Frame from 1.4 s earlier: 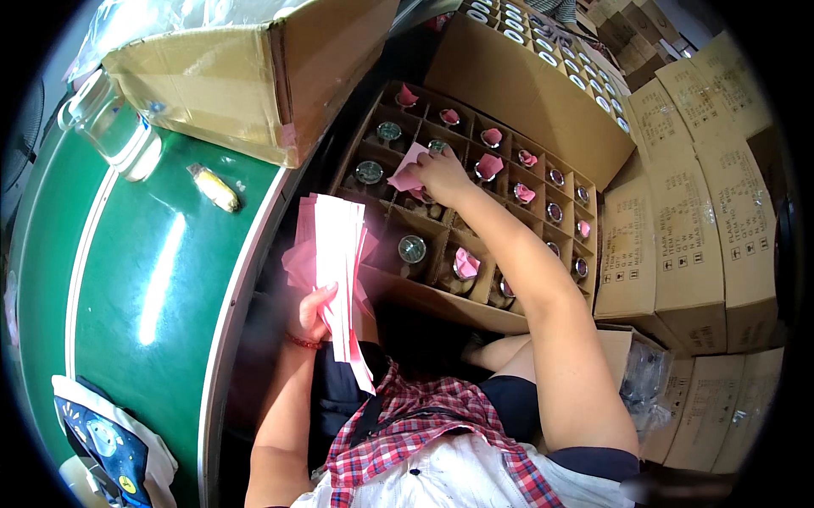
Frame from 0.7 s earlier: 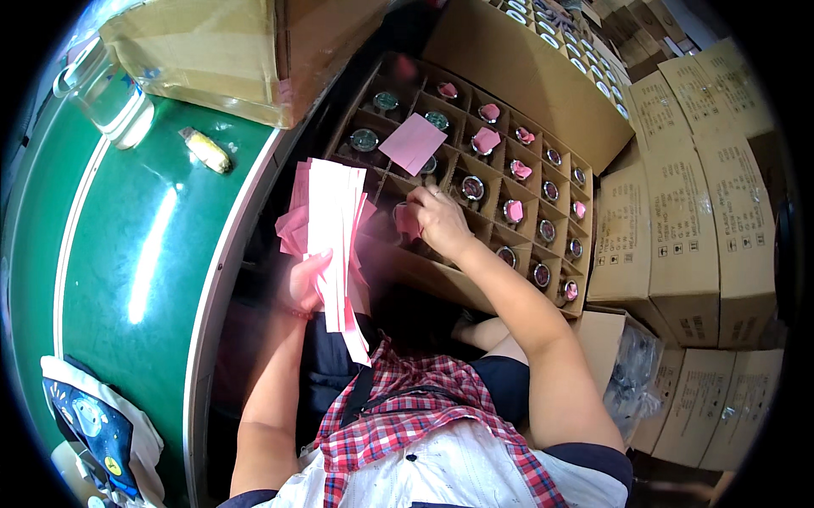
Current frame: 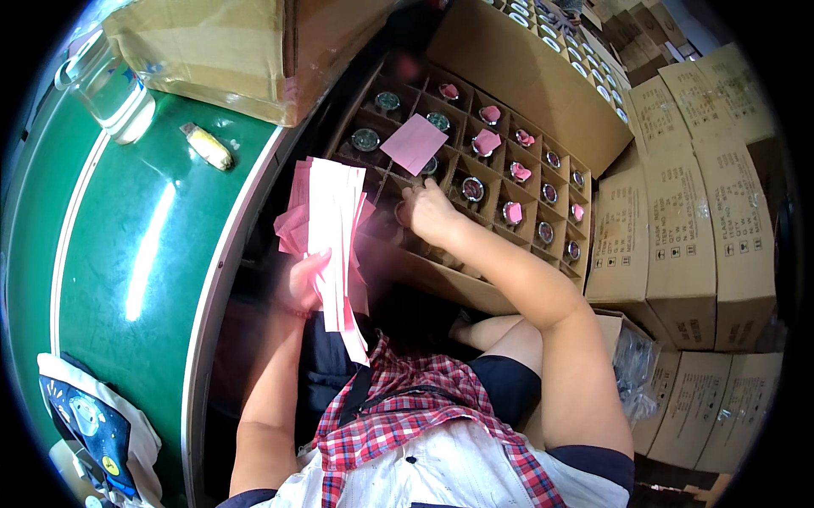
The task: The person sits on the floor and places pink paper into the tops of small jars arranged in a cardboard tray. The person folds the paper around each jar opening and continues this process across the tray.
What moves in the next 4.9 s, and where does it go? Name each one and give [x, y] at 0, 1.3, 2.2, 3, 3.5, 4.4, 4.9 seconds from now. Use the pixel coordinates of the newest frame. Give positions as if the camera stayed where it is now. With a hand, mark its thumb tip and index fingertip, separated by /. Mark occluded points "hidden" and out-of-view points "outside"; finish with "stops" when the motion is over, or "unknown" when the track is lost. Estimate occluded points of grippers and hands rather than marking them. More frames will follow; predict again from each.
stack of pink paper sheets: [331, 229] [336, 226] [329, 227] [354, 179] [379, 187] [375, 179] [379, 175]
pink paper sheet: [413, 144] [427, 159] [421, 162] hidden hidden [427, 157] [427, 157]
pink paper sheet: hidden hidden hidden hidden [427, 167] [453, 108] [442, 115]
left hand: [327, 249]/[342, 237] [331, 245]/[348, 240] [322, 246]/[338, 236] [350, 183]/[360, 174] [378, 195]/[389, 185] [376, 188]/[369, 172] [383, 188]/[376, 169]
right hand: [413, 214]/[414, 212] [444, 161]/[441, 155] [429, 162]/[427, 160] [414, 173]/[407, 171] [419, 183]/[419, 175] [457, 121]/[462, 113] [437, 126]/[438, 123]

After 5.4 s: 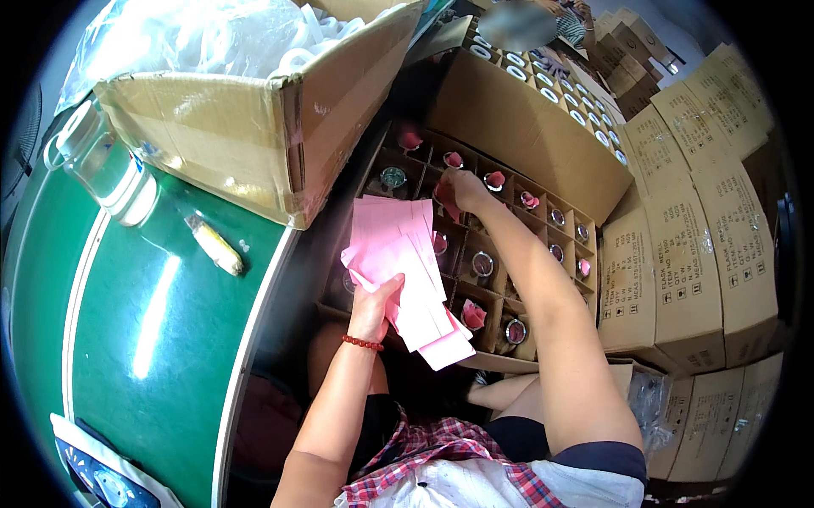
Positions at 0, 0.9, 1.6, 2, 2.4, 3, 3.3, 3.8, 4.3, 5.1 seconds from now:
stack of pink paper sheets: [398, 267] [378, 262] [375, 260] [414, 274] [427, 290] [437, 288] [443, 290] [444, 304] stops
pink paper sheet: hidden hidden hidden hidden hidden hidden hidden [458, 248] [469, 189] [394, 168]
left hand: [402, 278]/[391, 256] [362, 264]/[366, 257] [360, 260]/[361, 252] [408, 278]/[403, 258] [423, 301]/[421, 276] [424, 302]/[424, 274] [429, 308]/[431, 281] [432, 314]/[434, 291] [432, 315]/[437, 292] [436, 317]/[440, 295]
right hand: [448, 189]/[445, 184] [445, 194]/[443, 187] [439, 199]/[437, 188] [428, 228]/[430, 209] [440, 219]/[436, 221] [474, 219]/[479, 229] [486, 220]/[498, 220] [472, 251]/[479, 244] [491, 190]/[483, 194] [394, 168]/[397, 168]

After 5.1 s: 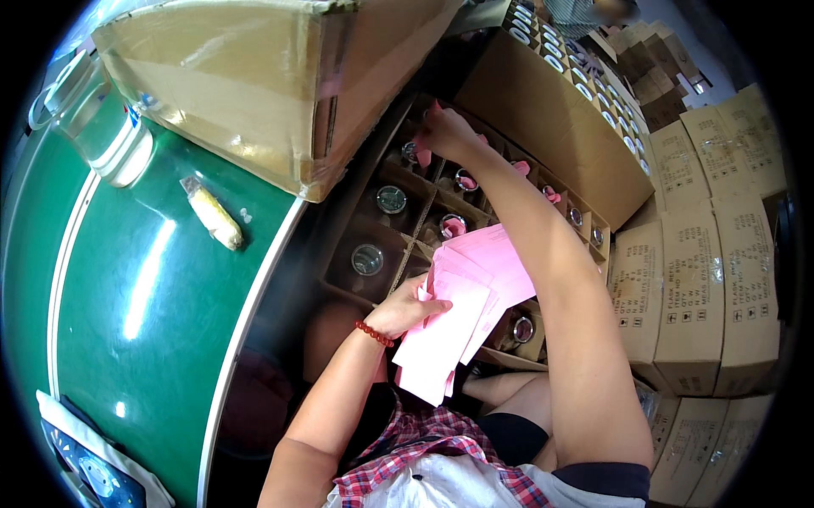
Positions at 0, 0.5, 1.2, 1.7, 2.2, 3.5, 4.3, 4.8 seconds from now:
stack of pink paper sheets: [460, 298] [459, 301] [456, 296] [459, 288] [458, 292] [457, 294] [456, 281] [452, 284]
pink paper sheet: hidden hidden hidden hidden [500, 238] [515, 188] [567, 221] [551, 224]
left hand: [452, 309]/[457, 285] [454, 306]/[459, 285] [453, 303]/[456, 281] [449, 298]/[455, 278] [446, 298]/[450, 275] [446, 300]/[451, 277] [440, 294]/[445, 272] [439, 295]/[445, 274]
right hand: [423, 142]/[427, 143] [427, 143]/[421, 139] [434, 154]/[423, 148] [483, 192]/[473, 181] [514, 249]/[509, 227] [552, 203]/[546, 188] [580, 234]/[570, 210] [564, 223]/[554, 223]

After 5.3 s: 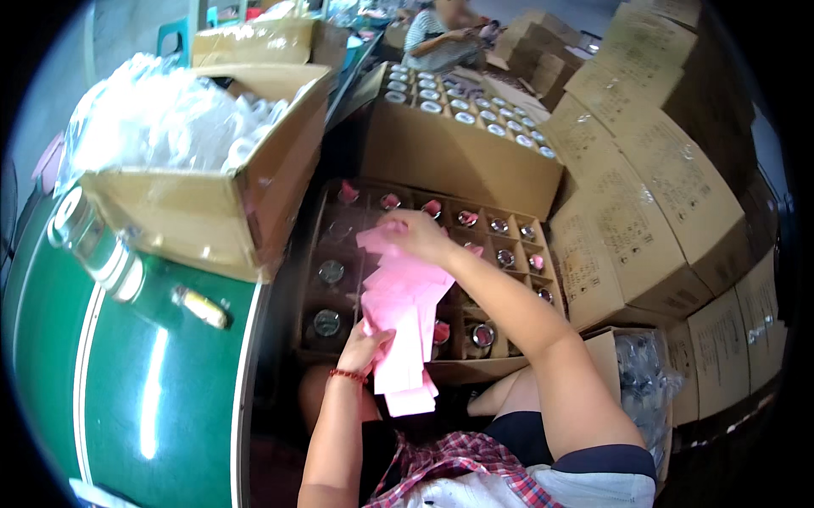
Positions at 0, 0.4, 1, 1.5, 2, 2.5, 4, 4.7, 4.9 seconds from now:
stack of pink paper sheets: [401, 317] [406, 328] [405, 338] [407, 341] [405, 345] [403, 332] [383, 323] [313, 456] [293, 445]
pink paper sheet: [379, 237] [342, 262] [331, 270] stops
pink paper sheet: [420, 255] [423, 252] [421, 260] [399, 242] [399, 242] [387, 248] [482, 285] [382, 287] [337, 303]
left hand: [394, 332]/[393, 315] [399, 336]/[398, 318] [398, 337]/[398, 322] [399, 335]/[398, 319] [398, 334]/[395, 319] [396, 338]/[395, 320] [370, 361]/[368, 345] [307, 481]/[298, 465] [300, 474]/[290, 458]
right hand: [386, 236]/[383, 224] [344, 262]/[343, 256] [333, 265]/[330, 250] [330, 267]/[327, 255] [336, 278]/[337, 270] [364, 240]/[356, 224] [489, 275]/[486, 268] [393, 289]/[393, 274] [347, 303]/[348, 294]

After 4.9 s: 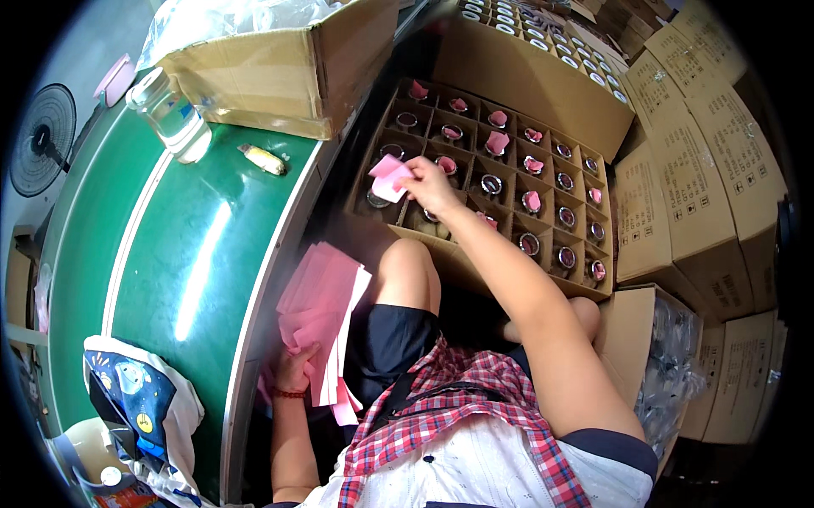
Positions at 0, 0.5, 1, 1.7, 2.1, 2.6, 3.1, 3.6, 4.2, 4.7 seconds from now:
stack of pink paper sheets: [318, 317] [296, 337] [286, 382] [284, 367] [270, 367] hidden hidden hidden hidden hidden
pink paper sheet: [390, 178] [360, 194] [382, 195] stops
left hand: [316, 348]/[312, 332] [293, 359]/[282, 342] [280, 399]/[270, 387] [281, 373]/[263, 379] [275, 374]/[252, 378] [415, 251]/[408, 211] [469, 269]/[474, 230] [456, 271]/[467, 228] [478, 245]/[479, 205] [446, 157]/[432, 136]
right hand: [400, 180]/[402, 172] [377, 197]/[378, 194] [397, 209]/[397, 206] [492, 273]/[486, 262] [483, 304]/[480, 297] [485, 304]/[482, 294] [465, 299]/[459, 292] [456, 302]/[444, 289] [459, 308]/[449, 294] [461, 311]/[452, 300]

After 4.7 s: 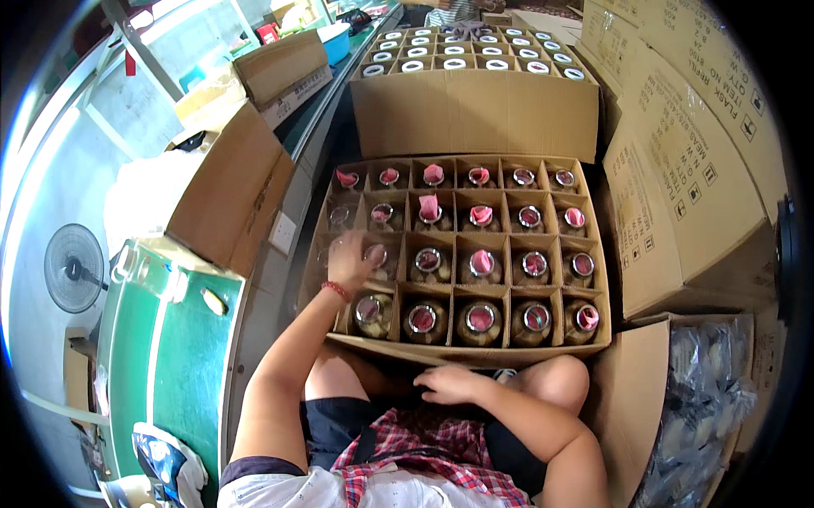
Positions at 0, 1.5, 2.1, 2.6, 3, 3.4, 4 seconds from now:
left hand: [373, 250]/[358, 231] [482, 209]/[471, 180] [574, 247]/[573, 215] [490, 221]/[472, 191] [395, 224]/[380, 214] [397, 185]/[377, 170] [517, 276]/[520, 238]
right hand: [424, 399]/[417, 388] [420, 387]/[419, 381] [417, 387]/[411, 375] [422, 385]/[417, 374] [415, 384]/[406, 373] [416, 380]/[408, 369] [414, 377]/[408, 365]

